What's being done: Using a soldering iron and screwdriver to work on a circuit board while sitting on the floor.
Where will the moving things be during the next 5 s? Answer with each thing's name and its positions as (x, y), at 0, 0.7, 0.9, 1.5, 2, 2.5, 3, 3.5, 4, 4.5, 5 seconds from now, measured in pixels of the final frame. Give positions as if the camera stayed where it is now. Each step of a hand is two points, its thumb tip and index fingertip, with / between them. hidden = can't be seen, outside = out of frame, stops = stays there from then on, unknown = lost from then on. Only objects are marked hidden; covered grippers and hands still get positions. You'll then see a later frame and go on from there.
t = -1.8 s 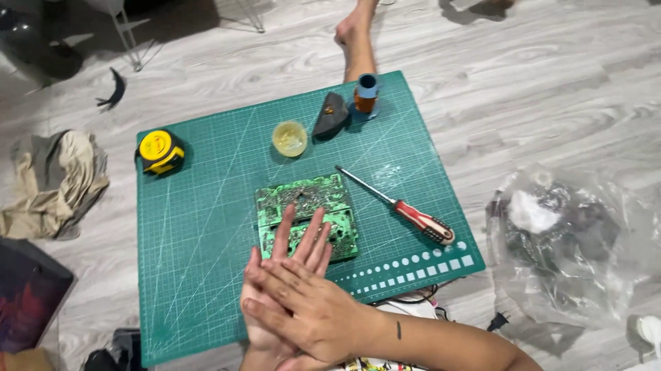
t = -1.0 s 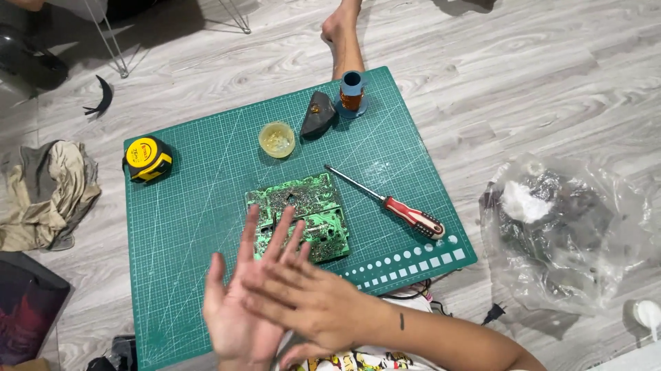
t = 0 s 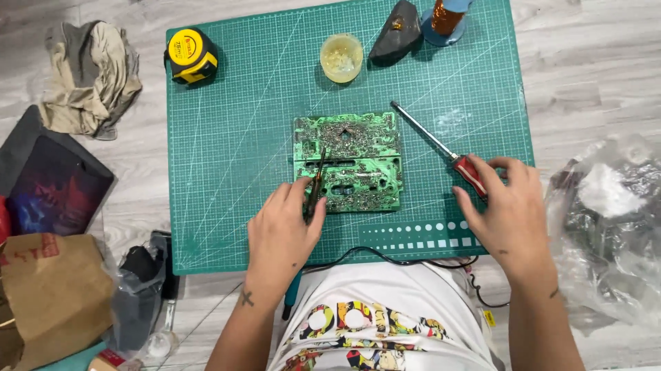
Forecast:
red-handled screwdriver: (454, 158) (457, 241) (446, 260) (434, 259) (440, 259) (452, 249) (452, 253) (460, 264) (455, 265) (453, 257) (450, 253)
teal-handled soldering iron: (309, 211) (314, 210) (317, 216) (322, 212) (325, 212) (330, 216) (334, 217) stops
left hand: (320, 198)/(306, 177) (324, 208)/(333, 186) (325, 212)/(334, 197) (330, 212)/(337, 200) (342, 208)/(346, 187) (347, 206)/(350, 186) (353, 207)/(354, 186) (352, 209)/(357, 189) (350, 205)/(354, 189) stops
right hand: (461, 191)/(473, 156) (471, 267)/(460, 227) (469, 286)/(448, 247) (457, 283)/(436, 246) (463, 287)/(426, 246) (477, 286)/(441, 237) (482, 288)/(444, 244) (505, 298)/(459, 256) (497, 305)/(454, 265) (489, 297)/(451, 258) (484, 299)/(450, 252)

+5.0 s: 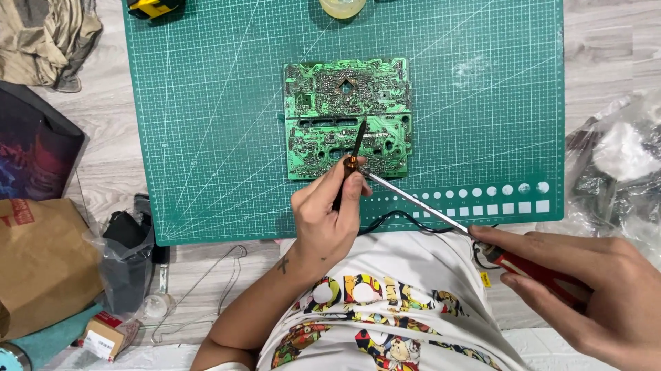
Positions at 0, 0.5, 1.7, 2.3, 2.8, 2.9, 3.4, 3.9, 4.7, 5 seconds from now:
red-handled screwdriver: (485, 244) (484, 242) (471, 229) outside outside outside outside stops
teal-handled soldering iron: (342, 189) (343, 188) (342, 187) (309, 182) (272, 164) (286, 161) (378, 183) (405, 205) (422, 204) (421, 209)
left hand: (359, 176)/(361, 156) (364, 175)/(365, 149) (360, 174)/(366, 151) (303, 158)/(319, 147) (218, 112)/(240, 102) (229, 110)/(247, 102) (357, 140)/(388, 140) (402, 188)/(425, 176) (432, 184)/(451, 132) (414, 195)/(435, 187)
right hand: (513, 286)/(477, 230) (514, 285)/(478, 232) (513, 260)/(479, 222) outside (636, 191)/outside (628, 183)/(645, 153) (403, 211)/(410, 185) (422, 200)/(433, 180) (444, 182)/(445, 171) (428, 190)/(439, 172)

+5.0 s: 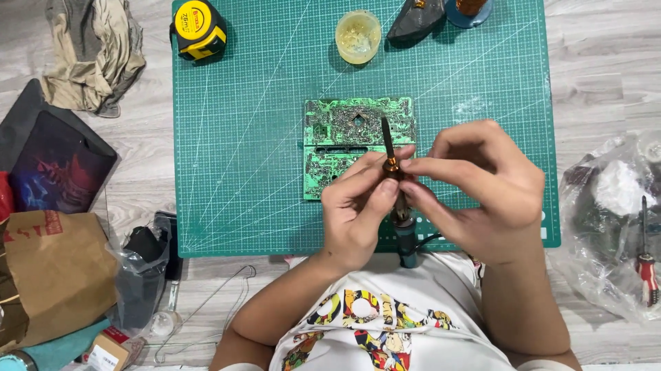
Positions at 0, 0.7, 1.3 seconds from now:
left hand: (394, 186)/(410, 182) (394, 189)/(396, 157) (399, 192)/(401, 158)
right hand: (403, 181)/(408, 163) (404, 177)/(415, 161) (409, 165)/(415, 158)

